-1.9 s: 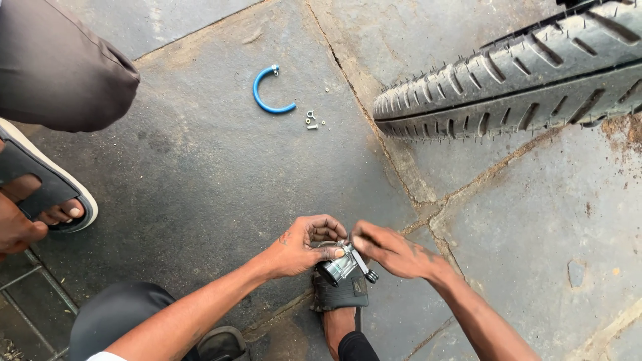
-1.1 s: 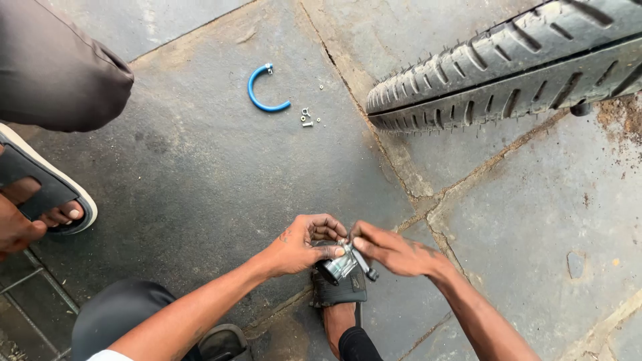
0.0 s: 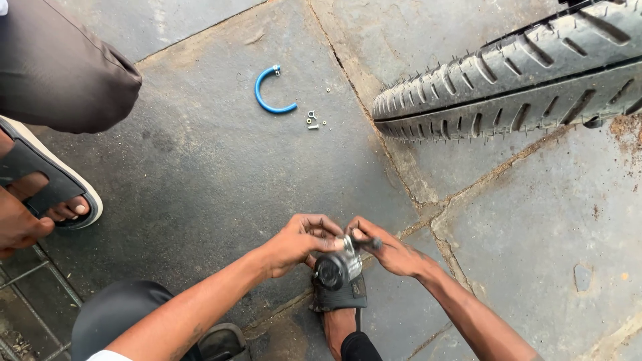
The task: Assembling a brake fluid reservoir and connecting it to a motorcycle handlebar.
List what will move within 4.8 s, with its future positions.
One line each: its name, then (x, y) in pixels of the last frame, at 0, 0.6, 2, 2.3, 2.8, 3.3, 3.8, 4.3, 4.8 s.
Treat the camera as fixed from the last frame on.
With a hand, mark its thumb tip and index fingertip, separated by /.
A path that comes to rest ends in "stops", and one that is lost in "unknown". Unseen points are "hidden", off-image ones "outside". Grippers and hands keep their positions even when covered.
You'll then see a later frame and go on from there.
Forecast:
clear brake fluid reservoir with black cap: (337, 268) (337, 258) (337, 242) (336, 245) (337, 254) (337, 267) (340, 265) (341, 266) (341, 251)
black mounting bracket: (365, 243) (347, 211) (350, 205) (354, 209) (356, 217) (358, 229) (358, 226) (363, 229) (355, 220)
silver bracket bolt: (348, 243) (343, 228) (341, 220) (342, 222) (344, 230) (346, 240) (347, 238) (351, 238) hidden
left hand: (340, 244)/(341, 237) (338, 231)/(341, 224) (328, 223)/(346, 213) (330, 221)/(346, 214) (335, 231)/(348, 223) (338, 242)/(351, 231) (340, 239)/(352, 230) (344, 238)/(355, 228) (336, 221)/(342, 215)
right hand: (360, 234)/(351, 242) (355, 222)/(336, 225) (351, 217)/(333, 206) (350, 215)/(327, 212) (354, 221)/(335, 225) (358, 236)/(344, 233) (360, 231)/(350, 227) (359, 229)/(340, 232) (369, 221)/(364, 210)

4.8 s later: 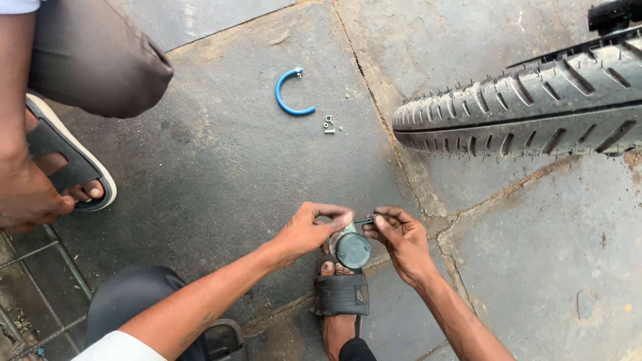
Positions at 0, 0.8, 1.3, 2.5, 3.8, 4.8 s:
clear brake fluid reservoir with black cap: (350, 249) (314, 217) (294, 207) (292, 213) (276, 203) (276, 203)
black mounting bracket: (365, 221) (346, 212) (344, 214) (345, 220) (343, 250) (349, 274)
silver bracket bolt: hidden hidden (329, 206) (345, 206) (346, 246) (355, 252)
left hand: (347, 219)/(352, 215) (324, 238)/(332, 207) (313, 236)/(322, 195) (299, 230)/(288, 200) (336, 253)/(337, 244) (346, 271)/(352, 246)
right hand: (379, 222)/(374, 211) (365, 218)/(360, 214) (364, 219)/(361, 216) (346, 234)/(351, 218) (347, 257)/(345, 247) (355, 262)/(356, 245)

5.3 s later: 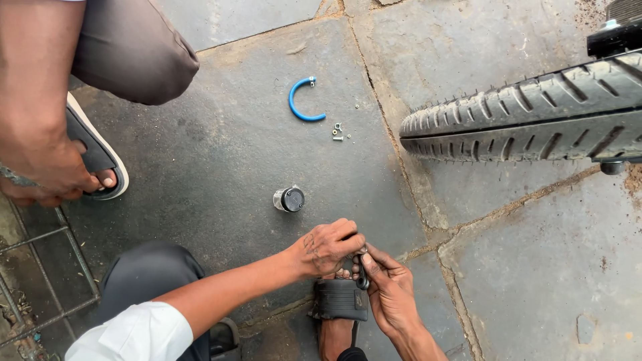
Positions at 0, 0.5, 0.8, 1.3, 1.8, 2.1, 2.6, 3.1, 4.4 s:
black mounting bracket: (362, 272) (357, 253) (353, 257) (356, 247) (340, 229) (348, 229) (345, 235) (350, 228) (370, 228)
silver bracket bolt: (361, 244) (360, 236) (355, 237) (356, 229) (344, 228) (352, 227) (347, 235) (352, 228) (368, 216)
left hand: (355, 255)/(358, 244) (354, 218)/(347, 239) (355, 219)/(350, 234) (342, 214)/(352, 234) (337, 208)/(348, 229) (343, 215)/(352, 231) (343, 212)/(353, 231) (344, 211)/(353, 226) (346, 224)/(348, 227)
right hand: (365, 259)/(359, 246) (358, 248)/(364, 232) (355, 249)/(359, 232) (354, 243)/(355, 226) (348, 237)/(348, 220) (356, 238)/(356, 222) (353, 243)/(352, 228) (356, 238)/(358, 222) (369, 224)/(370, 210)

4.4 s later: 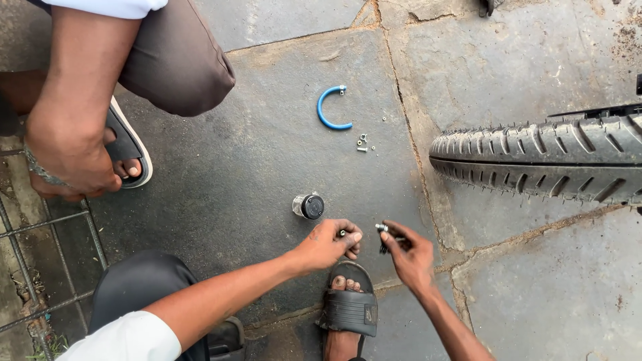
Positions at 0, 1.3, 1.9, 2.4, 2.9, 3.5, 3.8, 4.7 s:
black mounting bracket: (383, 242) (380, 222) stops
silver bracket bolt: (381, 228) (362, 231) (362, 232) (355, 236) (358, 248) (353, 252) stops
left hand: (359, 235)/(360, 238) (353, 232)/(364, 224) (347, 237)/(360, 218) (349, 237)/(348, 231) (342, 245)/(358, 239) (343, 260)/(354, 250) (345, 250)/(353, 244) (357, 245)/(355, 241)
right hand: (382, 237)/(383, 221) (366, 242)/(367, 230) (366, 239)/(360, 228) (360, 242)/(355, 232) (367, 240)/(359, 260) (370, 240)/(362, 263) (372, 233)/(357, 260) (362, 233)/(354, 255)

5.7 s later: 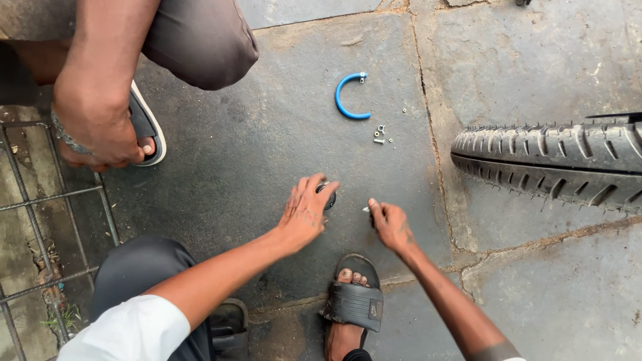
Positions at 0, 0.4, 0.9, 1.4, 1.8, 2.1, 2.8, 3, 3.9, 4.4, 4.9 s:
curved blue hose: (338, 102) (338, 102) (342, 109) (345, 130) (398, 233) (402, 252) (385, 255) (374, 264) (363, 258) (375, 256) (375, 229)
silver bracket bolt: (366, 210) (364, 180) stops
metal spring hose clamp: (381, 129) (381, 129) (390, 171) (399, 213) (406, 245) (396, 258) hidden hidden hidden (385, 255) (389, 252)
left hand: (323, 220)/(334, 186) (308, 215)/(324, 183) (308, 214)/(322, 178) (346, 181)/(362, 159) (376, 237)/(379, 231) (386, 253)/(390, 245) (385, 259)/(377, 251) (378, 267)/(373, 261) (370, 256)/(363, 261) (368, 243)/(371, 249) (371, 250)/(380, 242)
right hand: (372, 201)/(373, 223) (376, 155)/(383, 148) (371, 135)/(362, 129) (369, 179)/(367, 163) (404, 245)/(399, 237) (398, 253)/(389, 246) (381, 266)/(387, 245) (372, 274)/(379, 250) (366, 268)/(370, 253) (376, 261)/(377, 250) (379, 261)/(383, 246)

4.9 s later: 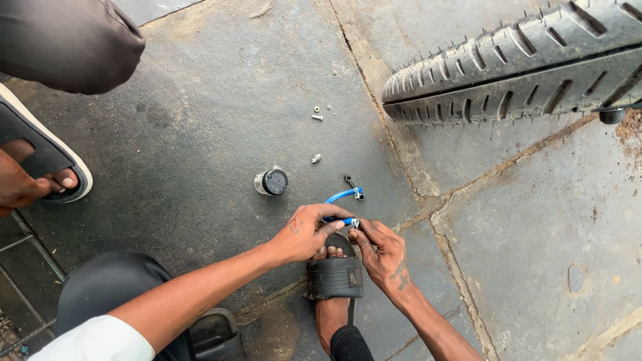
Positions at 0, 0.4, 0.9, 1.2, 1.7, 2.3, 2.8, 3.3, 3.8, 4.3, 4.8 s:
curved blue hose: (330, 203) (328, 190) (334, 190) (337, 193) (331, 203) (332, 208) (329, 216) (329, 219) (320, 210) (321, 210) (332, 216)
metal spring hose clamp: (355, 223) (356, 224) (359, 227) (354, 230) (359, 228) (355, 223) (353, 224) (347, 230) (342, 236) (340, 244) hidden
left hand: (341, 225)/(349, 216) (337, 229)/(355, 216) (340, 246)/(357, 222) (339, 242)/(354, 222) (339, 237)/(350, 219) (338, 247)/(359, 211) (345, 236)/(358, 215) (348, 230)/(344, 244) (341, 227)/(335, 247) (339, 231)/(329, 250) (336, 248)/(320, 260)
right hand: (352, 234)/(353, 219) (354, 233)/(353, 218) (356, 236)/(356, 221) (354, 238)/(351, 223) (357, 237)/(358, 225) (353, 232)/(353, 223) (355, 232)/(348, 221) (347, 249)/(348, 233) (338, 247)/(337, 230) (337, 256)/(336, 240) (334, 264)/(330, 254)

